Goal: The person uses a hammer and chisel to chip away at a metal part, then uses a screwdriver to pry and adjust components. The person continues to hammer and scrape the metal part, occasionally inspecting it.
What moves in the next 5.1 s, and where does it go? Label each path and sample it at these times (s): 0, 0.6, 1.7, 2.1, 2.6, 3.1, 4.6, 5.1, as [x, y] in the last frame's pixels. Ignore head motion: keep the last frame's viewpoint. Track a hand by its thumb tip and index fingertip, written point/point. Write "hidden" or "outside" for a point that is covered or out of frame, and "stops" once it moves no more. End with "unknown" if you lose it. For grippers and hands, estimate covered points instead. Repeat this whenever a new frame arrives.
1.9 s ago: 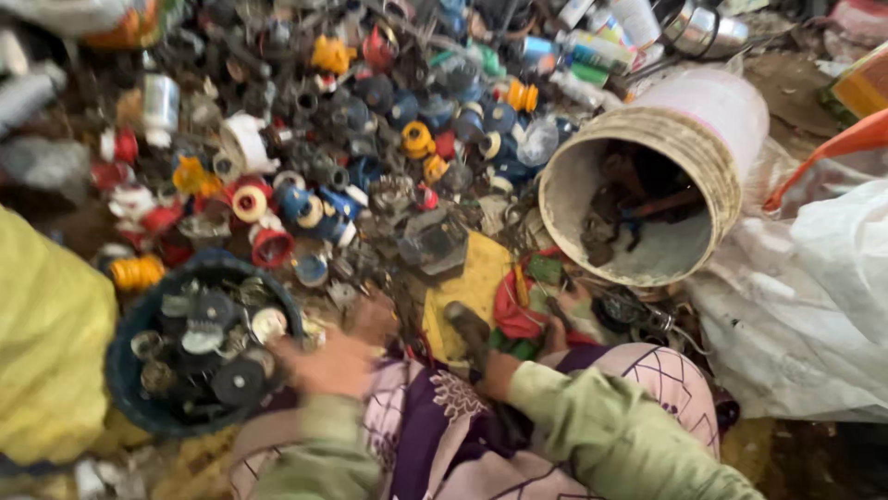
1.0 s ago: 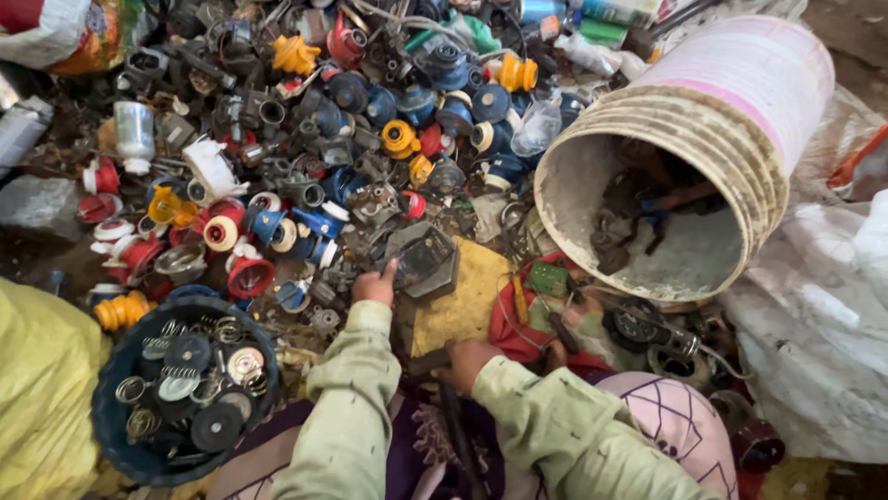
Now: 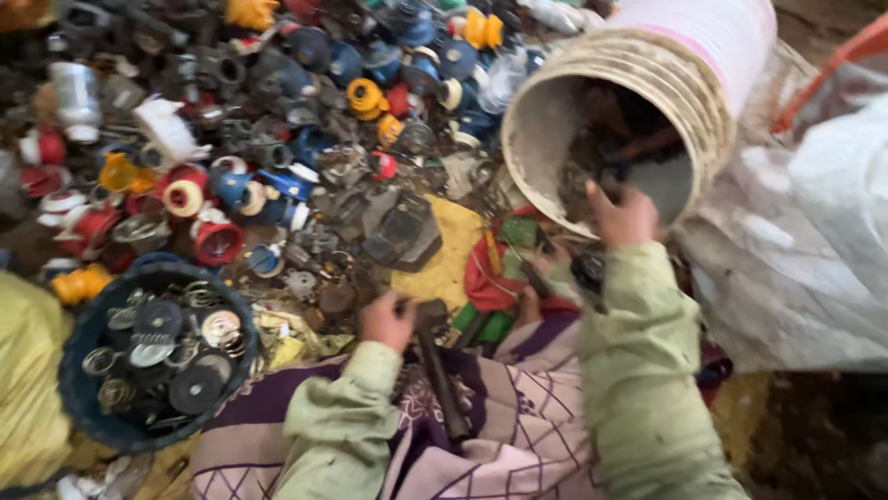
dark-handled screwdriver: [531, 275] hidden [315, 327] [332, 313] [337, 312] [342, 305] [345, 315] [344, 312]
left hand: [416, 304]/[407, 300] [530, 264]/[510, 262] [318, 340]/[305, 334] [330, 329]/[319, 323] [336, 323]/[331, 323] [333, 324]/[326, 323] [345, 315]/[342, 315] [345, 311]/[343, 313]
right hand: [578, 185]/[587, 189] [560, 169]/[549, 175] [520, 201]/[519, 213] [512, 207]/[512, 213] [498, 214]/[500, 217] [484, 223]/[490, 228] [474, 236]/[482, 234] [469, 259]/[478, 255]

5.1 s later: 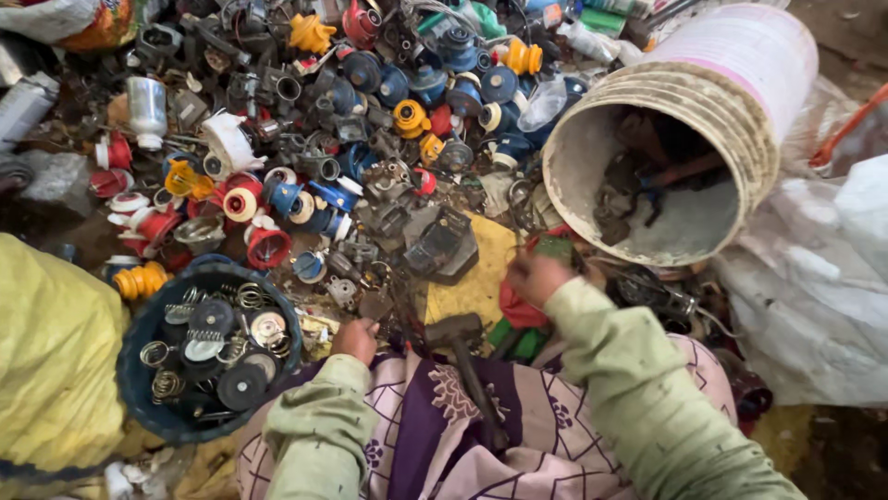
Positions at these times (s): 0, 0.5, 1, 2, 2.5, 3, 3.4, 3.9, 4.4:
dark metal hammer: [465, 367] [477, 360] [496, 271] [551, 154] [459, 249] [498, 331] [475, 349] stops
dark-handled screwdriver: [380, 322] [392, 318] [394, 313] [399, 307] [394, 312] hidden hidden hidden hidden
left hand: [380, 322]/[377, 323] [394, 328]/[376, 332] [395, 328]/[378, 332] [401, 318]/[386, 321] [397, 320]/[384, 318] [405, 370]/[386, 361] [449, 240]/[452, 208] [448, 209]/[446, 204] [423, 285]/[432, 255]
right hand: [506, 277]/[513, 273] [445, 351]/[447, 363] [496, 330]/[500, 288] [532, 212]/[530, 213] [454, 260]/[474, 285] [493, 374]/[499, 356] [469, 401]/[469, 390] [459, 411]/[462, 394] [463, 410]/[463, 397]

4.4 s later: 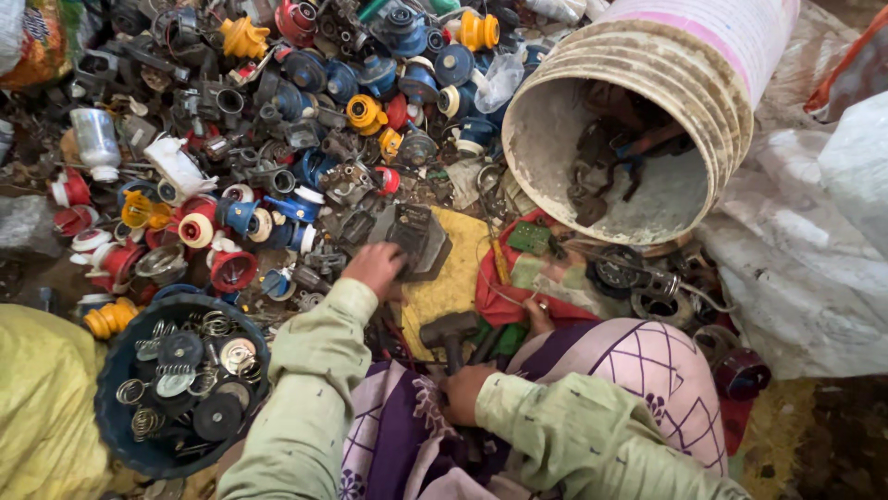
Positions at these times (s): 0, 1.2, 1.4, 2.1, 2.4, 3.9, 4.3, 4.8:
dark metal hammer: [454, 353] [454, 352] [454, 353] [456, 356] [469, 330] [402, 187] [392, 286] [405, 149]
left hand: [400, 286]/[406, 253] [417, 275]/[412, 270] [412, 277]/[412, 251] [348, 338]/[348, 328] [363, 335]/[363, 326] [386, 336]/[387, 328] [391, 341]/[390, 334] [394, 340]/[395, 333]
right hand: [448, 411]/[450, 395] [446, 409]/[452, 394] [446, 409]/[449, 392] [451, 328]/[449, 342] [474, 336]/[474, 326] [418, 206]/[424, 198] [417, 287]/[442, 310] [429, 192]/[447, 201]

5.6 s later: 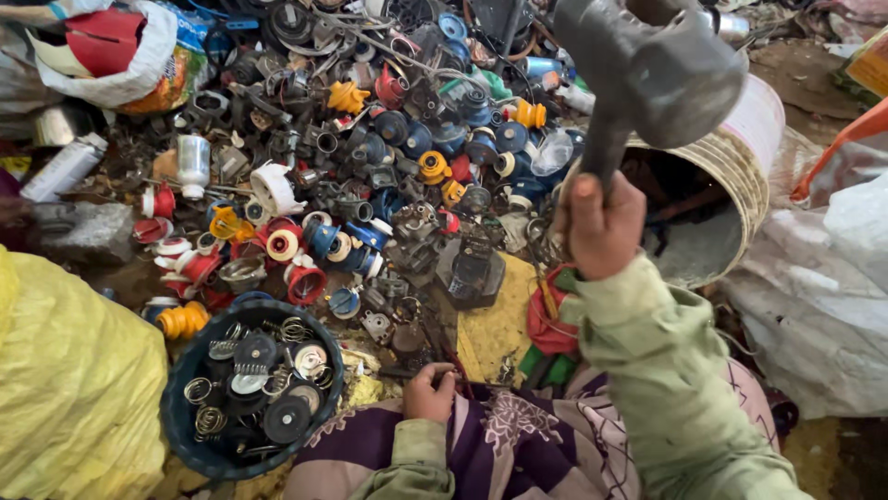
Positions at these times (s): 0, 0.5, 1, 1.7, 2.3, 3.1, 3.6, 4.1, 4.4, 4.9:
dark metal hammer: [613, 118] [511, 286] [549, 204] [517, 383] [491, 402] stops
flat black rectangular part: [470, 268] [470, 268] [470, 268] [470, 268] [473, 269] [474, 271] [467, 273] [466, 274] [458, 281] [457, 277]
left hand: [450, 372]/[450, 367] [449, 376]/[449, 369] [452, 373]/[453, 367] [447, 371]/[446, 365] [468, 261]/[475, 230] [476, 304]/[480, 265] [453, 313]/[458, 293] [455, 316]/[460, 296] [438, 304]/[435, 311] [449, 292]/[451, 319]
right hand: [583, 198]/[568, 221] [516, 304]/[525, 341] [533, 239]/[537, 251] [513, 415]/[540, 405] [481, 370]/[495, 359] [480, 343]/[494, 321] [476, 349]/[491, 334] stops

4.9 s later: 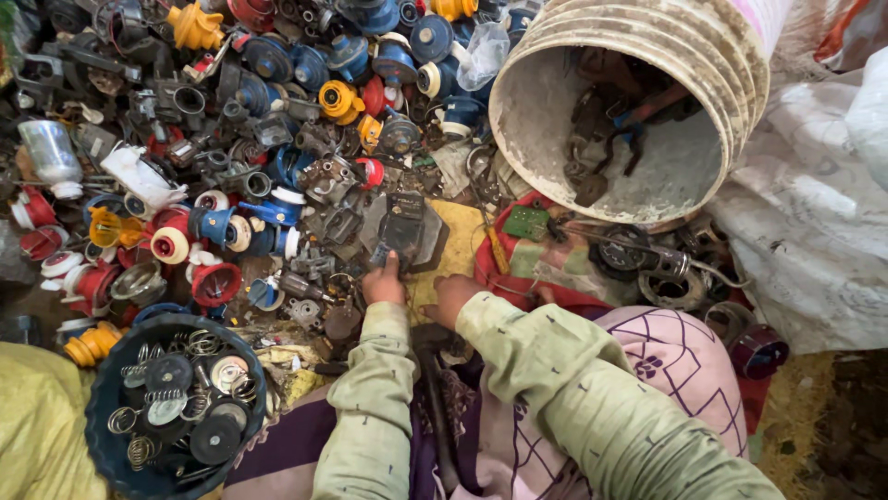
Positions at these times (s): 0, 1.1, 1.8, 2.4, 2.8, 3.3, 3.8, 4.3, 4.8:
flat black rectangular part: [398, 229] [384, 240] [389, 233] [387, 238] [389, 233] [378, 238] stops
hexagonal metal block: [408, 235] [408, 235] [408, 235] [400, 237] [396, 234] [382, 233] stops
left hand: [392, 246]/[402, 274] [371, 250]/[357, 255] [397, 209]/[399, 204] [385, 231]/[387, 229] [382, 218]/[384, 212] [358, 257]/[359, 265] [363, 244]/[359, 249] [377, 253]/[370, 254] [381, 261]/[376, 268]
right hand: [424, 310]/[442, 292] [421, 322]/[436, 299] [432, 299]/[428, 245] [435, 277]/[419, 243] [443, 281]/[417, 242] [432, 290]/[422, 238] [436, 289]/[428, 241] [415, 218]/[428, 203] [414, 219]/[419, 203]

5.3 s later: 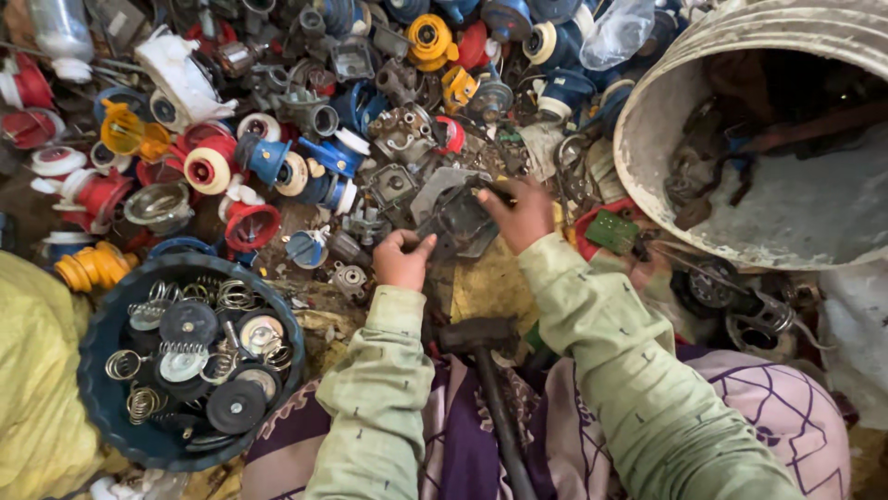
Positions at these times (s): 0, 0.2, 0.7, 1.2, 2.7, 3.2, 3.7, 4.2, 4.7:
flat black rectangular part: [459, 218] [456, 218] [453, 229] [446, 235] [459, 215] [459, 215] [459, 215] [459, 215] [466, 202]
left hand: [433, 236]/[423, 244] [441, 249]/[425, 253] [474, 263]/[411, 204] [471, 256]/[417, 205] [457, 361]/[441, 348] [441, 370]/[429, 356] [423, 351]/[413, 342] [420, 339]/[414, 329] [400, 340]/[412, 328]
right hand: [481, 199]/[496, 180] [460, 197]/[474, 169] [462, 201]/[465, 187] [463, 227]/[460, 209] outside unknown

